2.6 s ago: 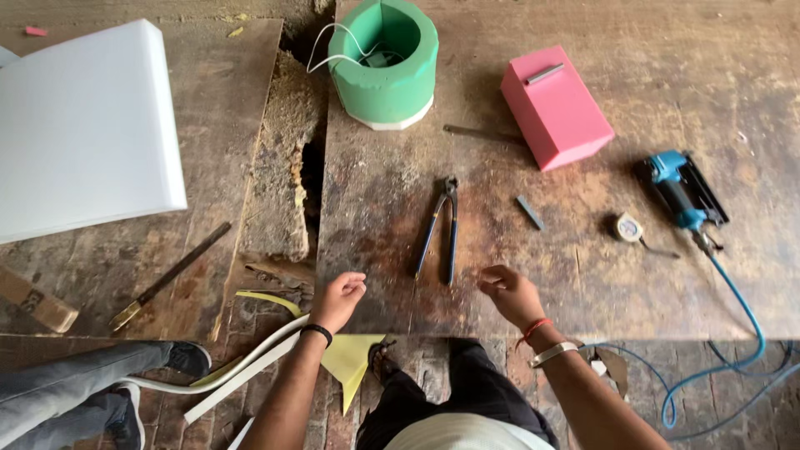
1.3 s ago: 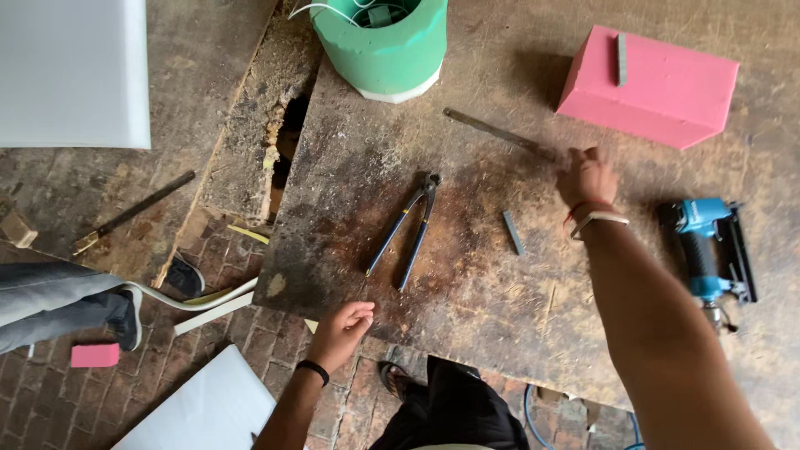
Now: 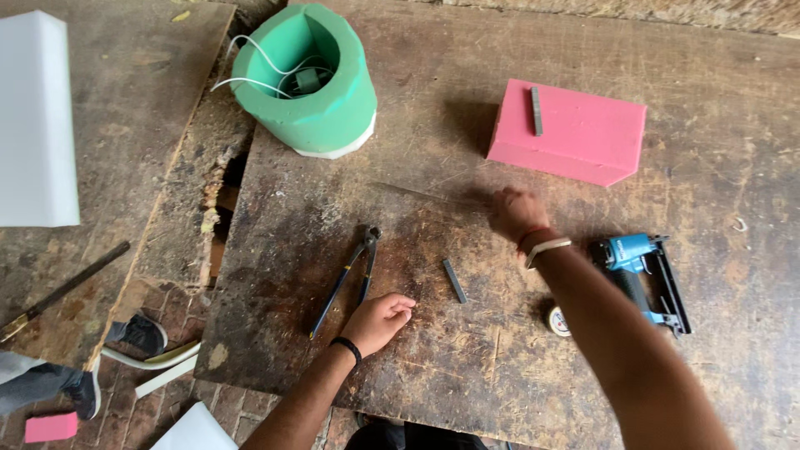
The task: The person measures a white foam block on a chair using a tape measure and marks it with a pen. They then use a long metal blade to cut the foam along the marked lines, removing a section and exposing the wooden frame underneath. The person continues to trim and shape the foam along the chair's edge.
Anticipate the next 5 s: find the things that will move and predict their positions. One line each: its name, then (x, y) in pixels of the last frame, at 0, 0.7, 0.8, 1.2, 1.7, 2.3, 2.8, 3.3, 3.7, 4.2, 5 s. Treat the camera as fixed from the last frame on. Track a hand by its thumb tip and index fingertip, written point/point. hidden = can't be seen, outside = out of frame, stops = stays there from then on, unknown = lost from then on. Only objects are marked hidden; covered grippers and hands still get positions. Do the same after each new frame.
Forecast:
long metal hacksaw blade: (435, 198) (528, 272) (508, 270) outside outside outside outside outside outside outside outside
blue tape measure: (558, 321) (552, 311) (513, 310) outside outside outside outside outside outside outside outside
left hand: (408, 313)/(411, 305) (355, 382)/(356, 370) (324, 418)/(326, 404) outside outside outside outside outside outside outside outside
right hand: (489, 208)/(493, 201) (534, 311)/(569, 289) (498, 301)/(525, 280) outside outside outside outside outside outside outside outside

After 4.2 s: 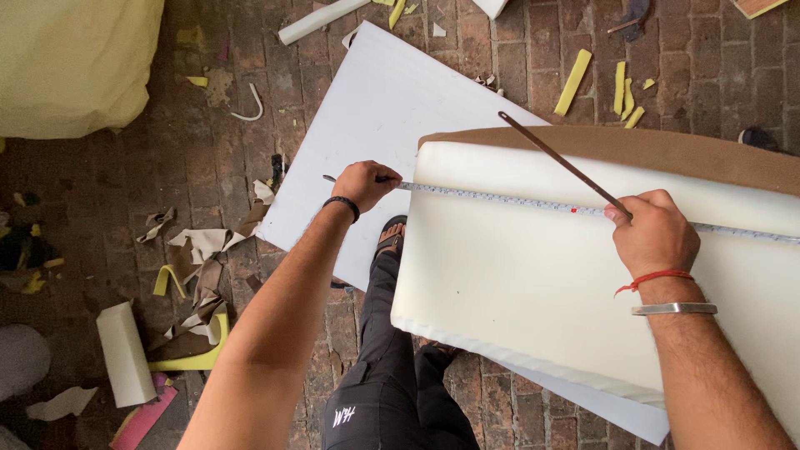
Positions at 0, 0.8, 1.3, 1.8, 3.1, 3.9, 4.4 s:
long metal hacksaw blade: (565, 164) (624, 177) (630, 180) (608, 172) outside outside outside
blue tape measure: (385, 180) (393, 189) (399, 194) (413, 193) (357, 194) (349, 192) (346, 189)
left hand: (395, 183)/(397, 180) (401, 191)/(403, 188) (405, 193)/(410, 192) (412, 192)/(418, 191) (369, 197)/(368, 190) (361, 195)/(358, 187) (361, 195)/(356, 188)
right hand: (609, 212)/(616, 211) (652, 234)/(661, 237) (659, 241)/(666, 243) (619, 248)/(628, 239) outside outside outside

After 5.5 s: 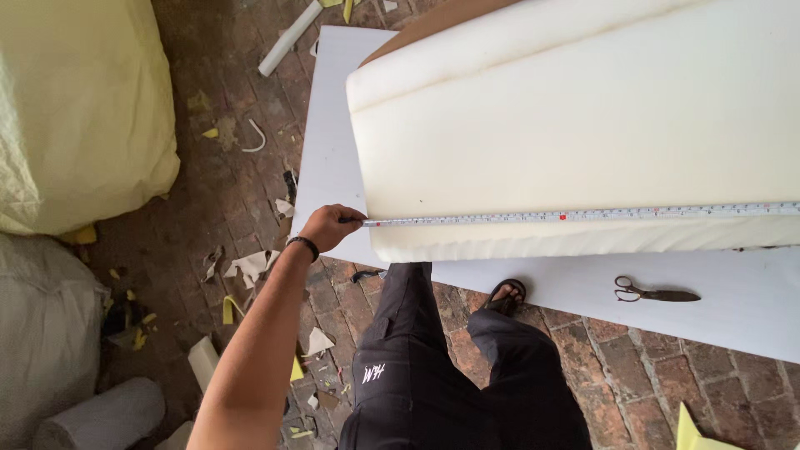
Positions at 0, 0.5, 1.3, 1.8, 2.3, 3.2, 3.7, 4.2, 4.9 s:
blue tape measure: (350, 221) (348, 229) (341, 234) (375, 230) (514, 153) (467, 173) stops
left hand: (359, 225)/(360, 220) (359, 232)/(359, 228) (355, 237)/(355, 233) (389, 231)/(390, 229) (525, 162)/(520, 144) outside outside outside outside

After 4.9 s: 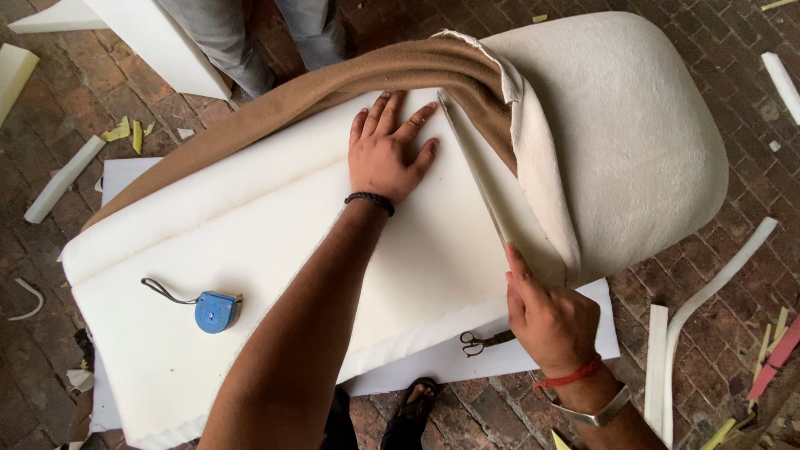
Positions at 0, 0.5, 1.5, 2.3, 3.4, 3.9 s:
long metal hacksaw blade: (476, 176) (493, 196) (546, 351) (475, 170) (482, 178) (482, 191)
left hand: (434, 143)/(432, 107) (502, 281)/(482, 216) (492, 276)/(470, 211) (432, 154)/(410, 110) (431, 164)/(420, 108) (430, 163)/(420, 109)
right hand: (508, 277)/(512, 240) (529, 298)/(534, 261) outside/(587, 420) (509, 266)/(511, 231) (523, 280)/(525, 244) (522, 297)/(521, 264)

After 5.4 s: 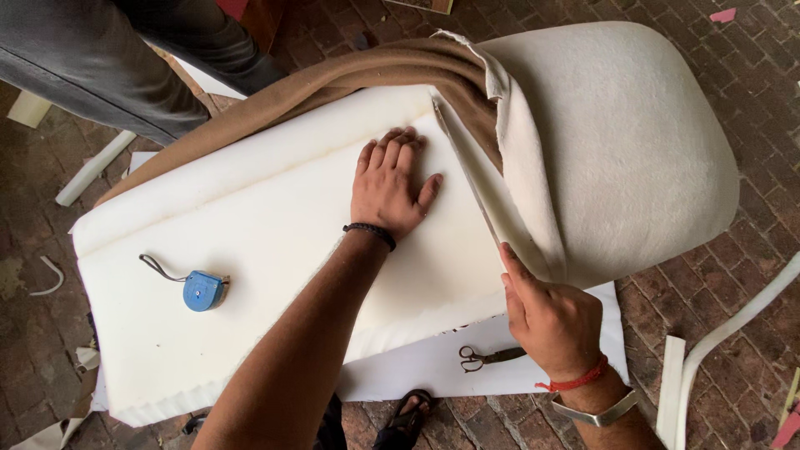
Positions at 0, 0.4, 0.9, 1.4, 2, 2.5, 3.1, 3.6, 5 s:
long metal hacksaw blade: (468, 179) (484, 225) (527, 350) (508, 409) (351, 232) (422, 339) (726, 288) (629, 163) (513, 374)
blue tape measure: (204, 290) (204, 290) (204, 290) (204, 290) (204, 290) (283, 339) (584, 327) (578, 190) (573, 215)
left hand: (437, 175)/(417, 137) (436, 181)/(420, 138) (435, 182)/(421, 136) (419, 245)/(407, 195) (280, 302)/(276, 261) (297, 363)/(300, 314) (498, 334)/(475, 250) (501, 306)/(484, 253) (486, 328)/(487, 316)
right hand: (503, 280)/(507, 239) (510, 318)/(512, 276) (554, 448)/(560, 407) (521, 449)/(536, 412) (350, 335)/(351, 332) (359, 420)/(360, 419) (587, 340)/(580, 371) (577, 197)/(576, 212) outside

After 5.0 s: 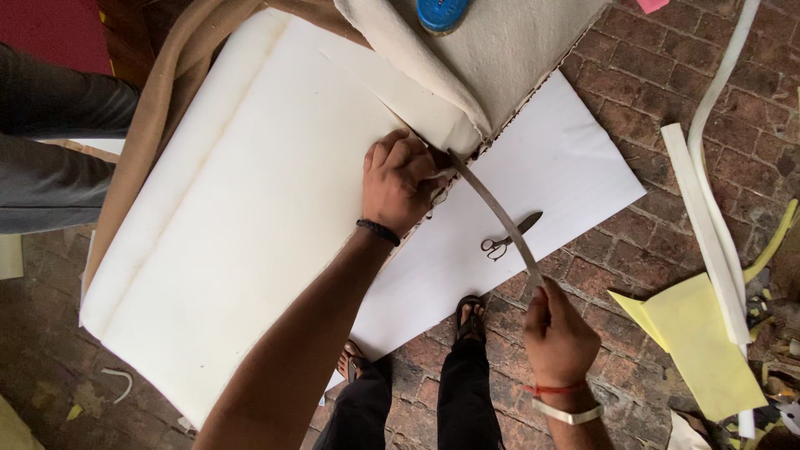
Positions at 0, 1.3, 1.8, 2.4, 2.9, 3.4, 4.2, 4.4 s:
long metal hacksaw blade: (498, 212) (432, 262) (455, 273) (425, 224) (400, 275) (385, 282) (353, 296) (341, 319)
left hand: (442, 181)/(434, 168) (416, 168)/(402, 167) (417, 177)/(399, 170) (405, 177)/(388, 171) (390, 153)/(382, 152) (356, 274)/(342, 217) (297, 331)/(291, 284) (297, 332)/(289, 287)
right hand: (539, 299)/(544, 286) (439, 332)/(439, 325) (457, 360)/(457, 355) (429, 297)/(428, 293) (391, 330)/(396, 323) (365, 338)/(365, 329) (333, 352)/(335, 341) (316, 367)/(319, 355)

